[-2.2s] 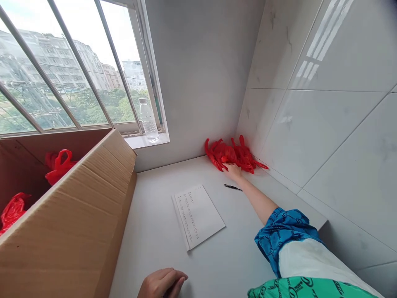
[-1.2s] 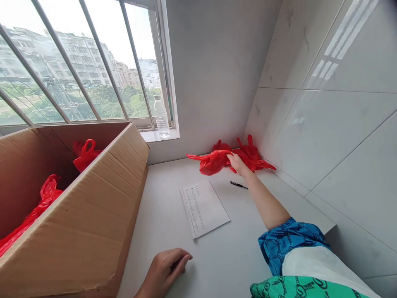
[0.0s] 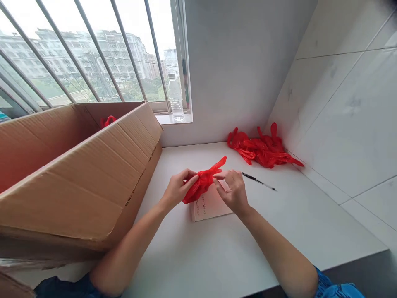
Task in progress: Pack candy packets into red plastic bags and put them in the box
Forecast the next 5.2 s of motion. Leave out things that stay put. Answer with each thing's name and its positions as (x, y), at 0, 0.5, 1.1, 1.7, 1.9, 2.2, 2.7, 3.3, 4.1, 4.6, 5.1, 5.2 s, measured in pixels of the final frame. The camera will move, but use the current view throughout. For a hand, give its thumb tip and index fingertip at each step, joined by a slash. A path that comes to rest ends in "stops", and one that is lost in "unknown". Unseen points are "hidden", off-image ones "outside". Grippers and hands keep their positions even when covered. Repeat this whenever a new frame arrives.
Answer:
red plastic bag: (200, 185) (202, 187) (202, 190) (203, 187) (202, 185) (211, 188) (210, 194) (211, 190) (206, 195) stops
left hand: (199, 177)/(199, 181) (191, 176)/(191, 179) (196, 180)/(197, 182) (188, 173)/(193, 172) (174, 168)/(177, 161) (191, 203)/(201, 214) (205, 196)/(201, 203) (208, 199)/(208, 204) (207, 203)/(207, 193) (209, 195)/(208, 187) (207, 195)/(210, 191) (206, 193)/(209, 186)
right hand: (215, 181)/(213, 178) (222, 178)/(219, 169) (215, 182)/(217, 184) (224, 172)/(227, 168) (228, 170)/(232, 164) (233, 179)/(225, 184) (223, 201)/(221, 201) (226, 196)/(219, 186) (217, 189)/(211, 186) (219, 190)/(217, 179) (218, 190)/(213, 185) (217, 188)/(212, 185)

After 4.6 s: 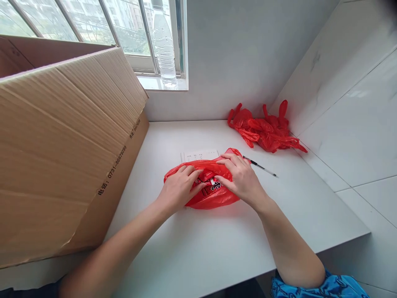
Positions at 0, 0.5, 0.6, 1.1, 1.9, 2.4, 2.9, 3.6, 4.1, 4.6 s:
pink candy packet with heart: hidden hidden (205, 176) (207, 169) (208, 169) (208, 172) (208, 172) (226, 156) (230, 161) (208, 176)
red candy packet with silver ends: hidden hidden hidden hidden (201, 185) (201, 185) (201, 185) (199, 182) (194, 166) (192, 165)
left hand: (206, 184)/(203, 174) (203, 183)/(206, 178) (201, 181)/(205, 173) (206, 173)/(208, 172) (200, 169)/(199, 179) (200, 170)/(199, 181) (200, 170)/(197, 182) (199, 173)/(199, 181) (191, 168)/(197, 169) (186, 163)/(194, 161)
right hand: (218, 178)/(216, 166) (215, 177)/(209, 171) (214, 175)/(209, 171) (219, 164)/(212, 174) (219, 166)/(221, 172) (219, 165)/(218, 173) (219, 166)/(221, 174) (237, 155)/(236, 162) (240, 155)/(235, 159) (217, 169)/(214, 167)

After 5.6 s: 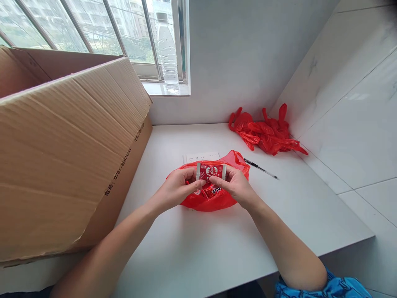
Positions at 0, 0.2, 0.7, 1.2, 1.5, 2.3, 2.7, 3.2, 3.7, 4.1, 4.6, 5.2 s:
red candy packet with round white emblem: (197, 192) (197, 192) (197, 192) (198, 192) (201, 178) (208, 176) (207, 183) (208, 173) (209, 175) (208, 176) (205, 194) (202, 195)
black and red candy packet with white lettering: (216, 190) (216, 190) (216, 190) (216, 190) (216, 190) (216, 190) (216, 190) (216, 190) (216, 190) (216, 190) (219, 190) (230, 176)
left hand: (207, 181)/(204, 186) (208, 181)/(203, 187) (195, 196)/(196, 191) (197, 183)/(197, 184) (198, 169)/(197, 166) (207, 180)/(207, 168) (209, 180)/(208, 177) (204, 174)/(200, 166) (203, 172)/(204, 167) (203, 174)/(204, 172) (201, 193)/(204, 192) (203, 194)/(198, 195)
right hand: (211, 177)/(209, 172) (211, 178)/(209, 173) (218, 179)/(211, 173) (215, 186)/(209, 173) (216, 176)/(207, 169) (219, 171)/(214, 170) (217, 172)/(213, 177) (215, 174)/(210, 177) (217, 171)/(214, 178) (219, 171)/(214, 179) (223, 190)/(223, 189) (233, 177)/(230, 174)

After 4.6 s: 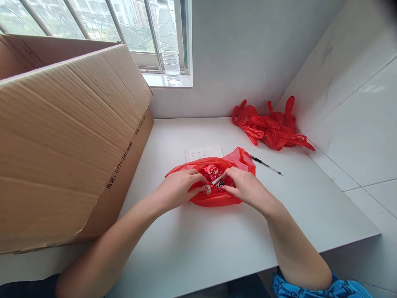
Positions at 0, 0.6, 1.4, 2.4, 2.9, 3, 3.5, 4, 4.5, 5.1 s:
red plastic bag: (212, 181) (213, 183) (211, 180) (212, 176) (212, 178) (213, 178) (213, 178) (213, 178) (213, 176) (212, 172)
red candy packet with silver ends: (213, 173) (213, 173) (206, 165) (209, 166) hidden hidden hidden hidden (211, 168) hidden
dark red candy packet with gold label: hidden hidden (208, 173) (214, 174) (219, 169) (221, 167) (214, 175) (212, 173) (205, 181) hidden
black and red candy packet with white lettering: (220, 185) (232, 171) (217, 185) (217, 185) (217, 185) (217, 185) (217, 185) (217, 185) (217, 185) hidden
left hand: (202, 187)/(205, 187) (204, 188)/(199, 190) (201, 183)/(206, 175) (211, 189)/(209, 168) (214, 184)/(209, 175) (215, 180)/(211, 178) (207, 172)/(214, 172) (201, 167)/(209, 161) (188, 183)/(182, 184) (155, 139)/(160, 131)
right hand: (225, 185)/(225, 184) (235, 172)/(232, 169) (235, 164)/(226, 161) (220, 172)/(217, 171) unknown

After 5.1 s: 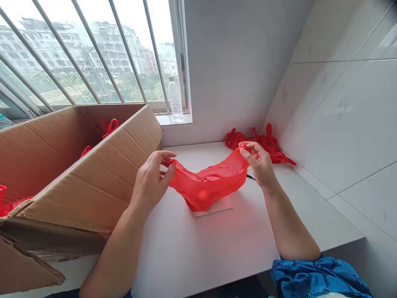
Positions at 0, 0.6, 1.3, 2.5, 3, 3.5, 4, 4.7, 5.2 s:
red plastic bag: (208, 184) (205, 181) (200, 185) (197, 185) (198, 181) (201, 185) (207, 193) (207, 188) (207, 188)
left hand: (174, 166)/(177, 160) (190, 156)/(178, 136) (197, 162)/(197, 170) (190, 158)/(197, 156) (179, 157)/(179, 155) (181, 168)/(178, 164) (208, 184)/(207, 178) stops
right hand: (243, 151)/(242, 152) (216, 172)/(213, 143) (195, 165)/(203, 143) (201, 167)/(207, 168) (230, 188)/(245, 184) (234, 179)/(233, 176) (206, 188)/(204, 174) stops

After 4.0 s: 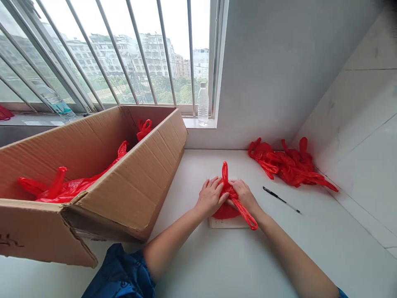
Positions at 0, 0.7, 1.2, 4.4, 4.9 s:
right hand: (226, 196)/(224, 181) (223, 197)/(223, 182) (223, 198)/(223, 182) (227, 195)/(226, 197) (256, 168)/(256, 162)

